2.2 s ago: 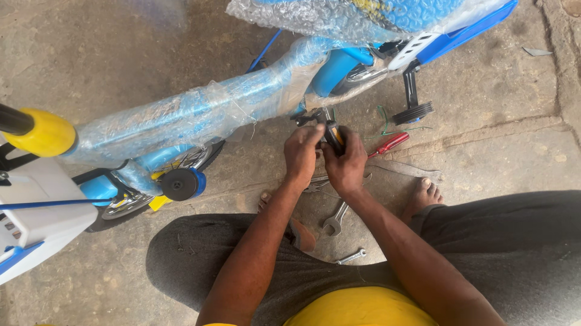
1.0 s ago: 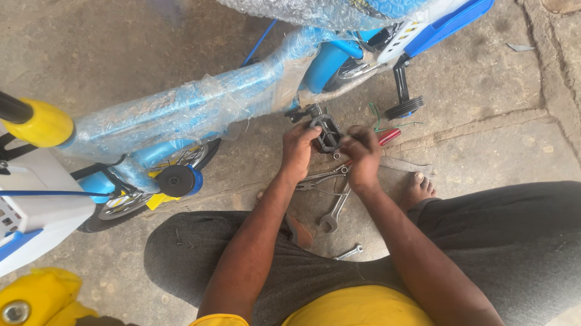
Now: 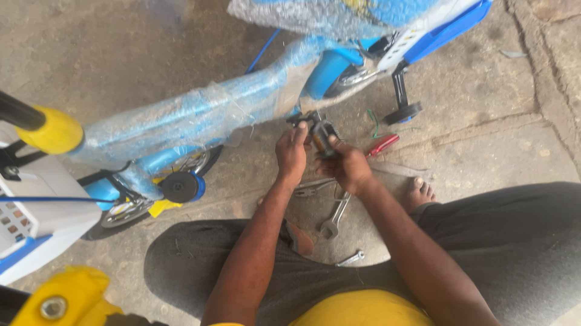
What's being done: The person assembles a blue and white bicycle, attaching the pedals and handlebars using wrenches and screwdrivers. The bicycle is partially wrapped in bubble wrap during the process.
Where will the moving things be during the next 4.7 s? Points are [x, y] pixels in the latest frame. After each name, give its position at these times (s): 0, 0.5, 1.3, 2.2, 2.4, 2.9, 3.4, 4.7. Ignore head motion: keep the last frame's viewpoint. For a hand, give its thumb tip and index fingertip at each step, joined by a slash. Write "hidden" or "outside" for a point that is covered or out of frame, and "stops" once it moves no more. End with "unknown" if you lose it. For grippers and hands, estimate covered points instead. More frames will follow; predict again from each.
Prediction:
long flat pedal wrench: [399, 169] [399, 169] [399, 169] [399, 169] [399, 169] [399, 169] [399, 171] [392, 68]
left hand: [301, 126]/[306, 132] [298, 122]/[308, 134] [294, 120]/[310, 126] [295, 118]/[308, 122] [293, 117]/[309, 128] [292, 118]/[307, 127] [300, 118]/[308, 135] [323, 145]/[325, 134]
right hand: [326, 141]/[320, 149] [326, 141]/[335, 133] [327, 138]/[319, 147] [326, 135]/[315, 146] [321, 143]/[334, 132] [324, 140]/[326, 137] [365, 167]/[365, 153] [400, 63]/[406, 57]

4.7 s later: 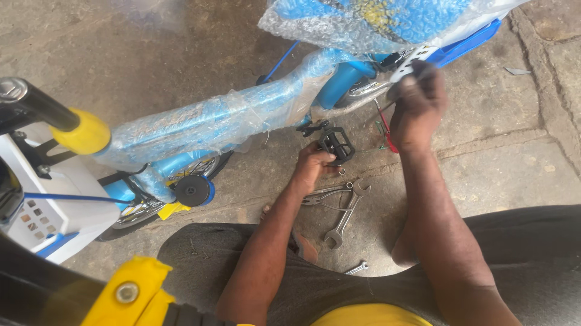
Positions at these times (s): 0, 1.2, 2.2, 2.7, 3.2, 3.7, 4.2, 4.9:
black pedal with orange reflector: [336, 145] [340, 144] [353, 138] [348, 143] [350, 143] [351, 143] [349, 141] [343, 144]
long flat pedal wrench: [404, 83] [283, 124] [292, 128] [383, 108] [340, 126] [306, 140] [296, 123] [377, 123]
left hand: [332, 156]/[334, 145] [338, 167]/[334, 153] [332, 155]/[333, 160] [355, 143]/[354, 148] [357, 148]/[354, 145] [340, 174]/[333, 159] [339, 153]/[335, 148] [353, 133]/[345, 132]
right hand: [411, 79]/[417, 73] [288, 138]/[278, 121] [296, 140]/[291, 130] [388, 80]/[388, 77] [322, 120]/[316, 118] [268, 157]/[271, 155] [279, 130]/[285, 124] [366, 122]/[365, 118]

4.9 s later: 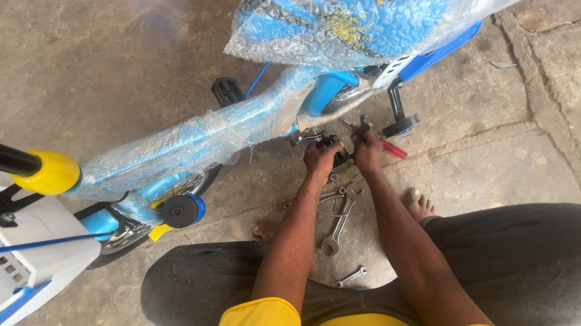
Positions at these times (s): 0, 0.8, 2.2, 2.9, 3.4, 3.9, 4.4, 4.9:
black pedal with orange reflector: [333, 150] [278, 179] [331, 148] [332, 149] [332, 150] [331, 149] [332, 147] [328, 144]
long flat pedal wrench: [364, 129] [354, 142] [366, 116] [318, 144] [293, 159] [301, 158] [308, 159] [298, 154]
left hand: [342, 140]/[334, 139] [291, 165]/[284, 165] [339, 142]/[328, 140] [339, 139]/[330, 138] [336, 143]/[328, 144] [300, 173]/[283, 161] [295, 174]/[292, 174] [299, 162]/[292, 168]
right hand: [353, 128]/[353, 124] [351, 156]/[344, 148] [380, 118]/[400, 117] [295, 160]/[296, 163] [238, 194]/[244, 185] [317, 159]/[327, 151] [316, 153]/[339, 131] [315, 150]/[338, 130]

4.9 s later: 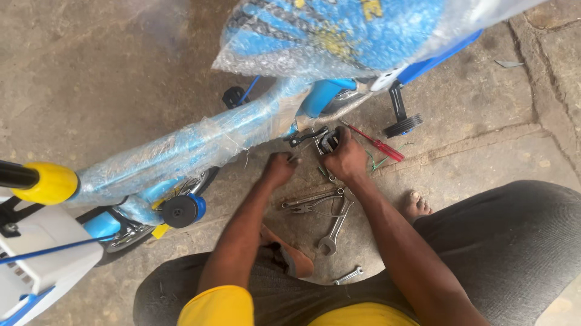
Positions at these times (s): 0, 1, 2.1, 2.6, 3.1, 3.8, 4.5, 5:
long flat pedal wrench: [300, 151] [306, 149] [301, 155] [302, 156] [302, 155] [283, 180] [358, 124] [350, 119]
left hand: [301, 160]/[294, 165] [290, 168]/[285, 163] [295, 163]/[290, 158] [303, 161]/[296, 153] [313, 150]/[310, 141] [264, 176]/[263, 174] [334, 147]/[329, 147] [338, 146]/[336, 139]
right hand: [317, 148]/[340, 128] [322, 152]/[341, 126] [317, 157]/[339, 132] [314, 162]/[331, 144] [314, 165]/[326, 156] [313, 152]/[319, 135] [360, 105]/[370, 111] [358, 97]/[369, 107]

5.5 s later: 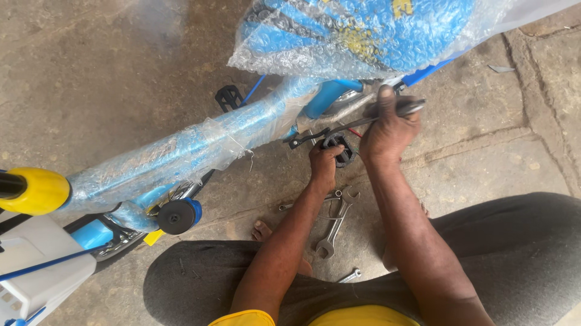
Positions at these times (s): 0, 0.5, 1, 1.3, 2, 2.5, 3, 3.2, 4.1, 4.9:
blue and white child's bicycle: [222, 138] [222, 138] [222, 138] [222, 138] [222, 138] [222, 138] [222, 138] [222, 138] [222, 138] [246, 91]
black pedal with orange reflector: [339, 150] [334, 148] [329, 142] [334, 145] [332, 140] [330, 143] hidden hidden [355, 141] [357, 120]
long flat pedal wrench: [372, 119] [334, 118] [298, 146] [288, 154] [297, 153] [297, 156] hidden hidden [328, 222] [328, 222]
left hand: [341, 145]/[338, 138] [347, 139]/[332, 140] [327, 132]/[319, 139] [347, 135]/[339, 142] [281, 168]/[276, 161] [284, 176]/[278, 174] [279, 166]/[273, 154] [275, 153]/[268, 134] [314, 179]/[312, 170] [280, 181]/[272, 169]
right hand: [383, 91]/[386, 102] [339, 124]/[330, 125] [285, 171]/[286, 170] [228, 202]/[234, 196] [318, 151]/[336, 128] [315, 150]/[337, 128] [329, 137]/[348, 112] [328, 138]/[345, 114] [367, 148]/[381, 131] [244, 51]/[255, 47]

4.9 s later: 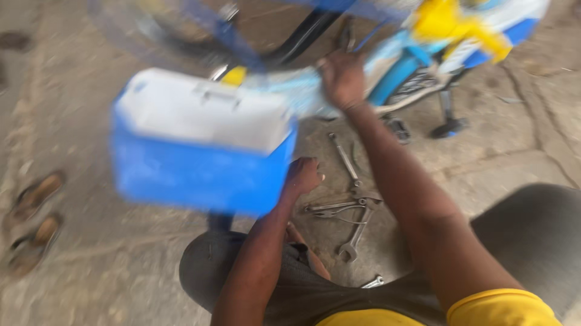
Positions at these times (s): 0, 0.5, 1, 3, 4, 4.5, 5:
blue and white child's bicycle: [313, 91] [343, 51] [349, 46] [354, 85] [480, 2] outside [438, 6]
silver combination wrench: [332, 206] [332, 206] [332, 206] [326, 213] [483, 40] [440, 62] [461, 2]
left hand: [322, 178]/[315, 169] [253, 149]/[242, 141] [253, 136]/[236, 122] [266, 65]/[255, 66] outside outside outside
right hand: [317, 61]/[324, 60] [337, 44]/[346, 28] [347, 63]/[354, 26] [339, 220]/[331, 210] [475, 63]/[471, 53] [461, 19]/[445, 6] [453, 11]/[447, 6]

